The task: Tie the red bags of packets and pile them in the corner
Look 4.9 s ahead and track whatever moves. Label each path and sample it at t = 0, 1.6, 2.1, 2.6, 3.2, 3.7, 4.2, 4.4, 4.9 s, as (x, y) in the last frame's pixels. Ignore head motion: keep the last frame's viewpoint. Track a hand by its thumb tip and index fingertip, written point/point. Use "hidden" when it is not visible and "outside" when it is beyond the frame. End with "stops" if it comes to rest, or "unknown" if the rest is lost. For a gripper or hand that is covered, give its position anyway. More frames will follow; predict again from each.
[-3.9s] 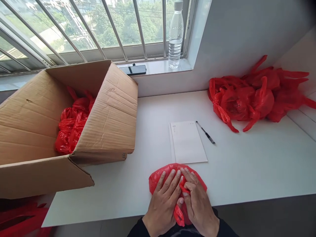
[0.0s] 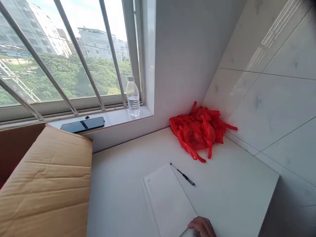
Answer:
red plastic bag of packets: (187, 142) (209, 191) outside outside outside outside outside outside outside

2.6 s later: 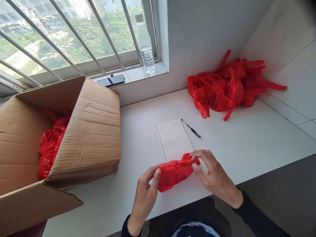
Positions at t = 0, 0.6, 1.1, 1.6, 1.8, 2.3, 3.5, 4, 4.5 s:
red plastic bag of packets: (175, 173) (174, 175) (173, 174) (180, 174) (180, 174) (177, 181) (176, 178) (171, 180) (171, 177)
left hand: (162, 171)/(166, 166) (157, 169)/(160, 164) (153, 171)/(155, 167) (154, 193)/(156, 196) (148, 194)/(152, 190) (161, 194)/(149, 195) (152, 184)/(158, 182) (161, 165)/(160, 176) (160, 165)/(159, 177)
right hand: (194, 164)/(193, 162) (187, 166)/(185, 162) (190, 162)/(189, 163) (210, 154)/(202, 161) (216, 160)/(214, 155) (194, 180)/(193, 187) (198, 182)/(200, 192) (180, 169)/(176, 175) (180, 169)/(175, 173)

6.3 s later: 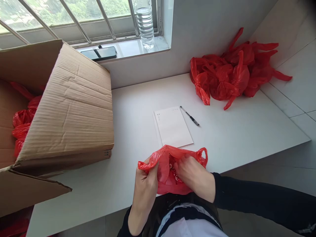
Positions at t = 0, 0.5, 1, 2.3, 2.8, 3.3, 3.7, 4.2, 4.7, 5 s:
red plastic bag of packets: (171, 171) (176, 166) (180, 164) (155, 182) (156, 182) (156, 182) (156, 179) (162, 176) (164, 175) (167, 172)
left hand: (157, 158)/(154, 175) (162, 155)/(160, 173) (161, 150)/(166, 155) (150, 169)/(161, 168) unknown

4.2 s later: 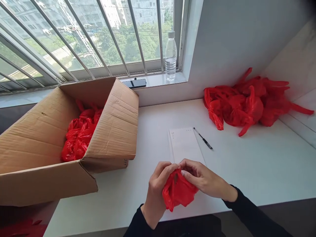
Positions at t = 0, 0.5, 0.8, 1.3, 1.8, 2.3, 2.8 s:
red plastic bag of packets: (179, 189) (181, 190) (183, 187) (183, 182) (182, 181) (181, 181) (183, 188)
left hand: (176, 175)/(181, 168) (175, 172)/(179, 172) (177, 175)/(181, 165) (172, 177)/(176, 165) (172, 179)/(176, 164) (156, 196)/(163, 184) (182, 194)/(185, 177)
right hand: (181, 170)/(179, 177) (179, 173)/(178, 177) (183, 164)/(182, 167) (185, 165)/(182, 164) (189, 162)/(188, 166) (198, 158)/(194, 158) (190, 182)/(183, 169)

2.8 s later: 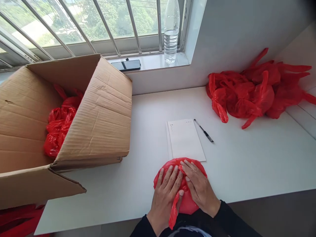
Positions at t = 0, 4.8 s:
red plastic bag of packets: (181, 184) (34, 149)
left hand: (179, 189)/(183, 173) (87, 141)/(87, 141)

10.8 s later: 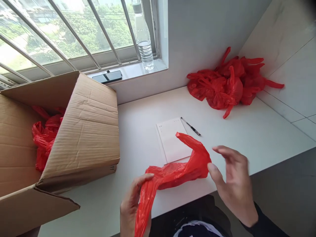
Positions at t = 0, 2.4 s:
red plastic bag of packets: (178, 171) (170, 184)
left hand: (152, 187)/(151, 179) (146, 199)/(153, 196)
right hand: (213, 164)/(220, 153) (182, 182)/(172, 180)

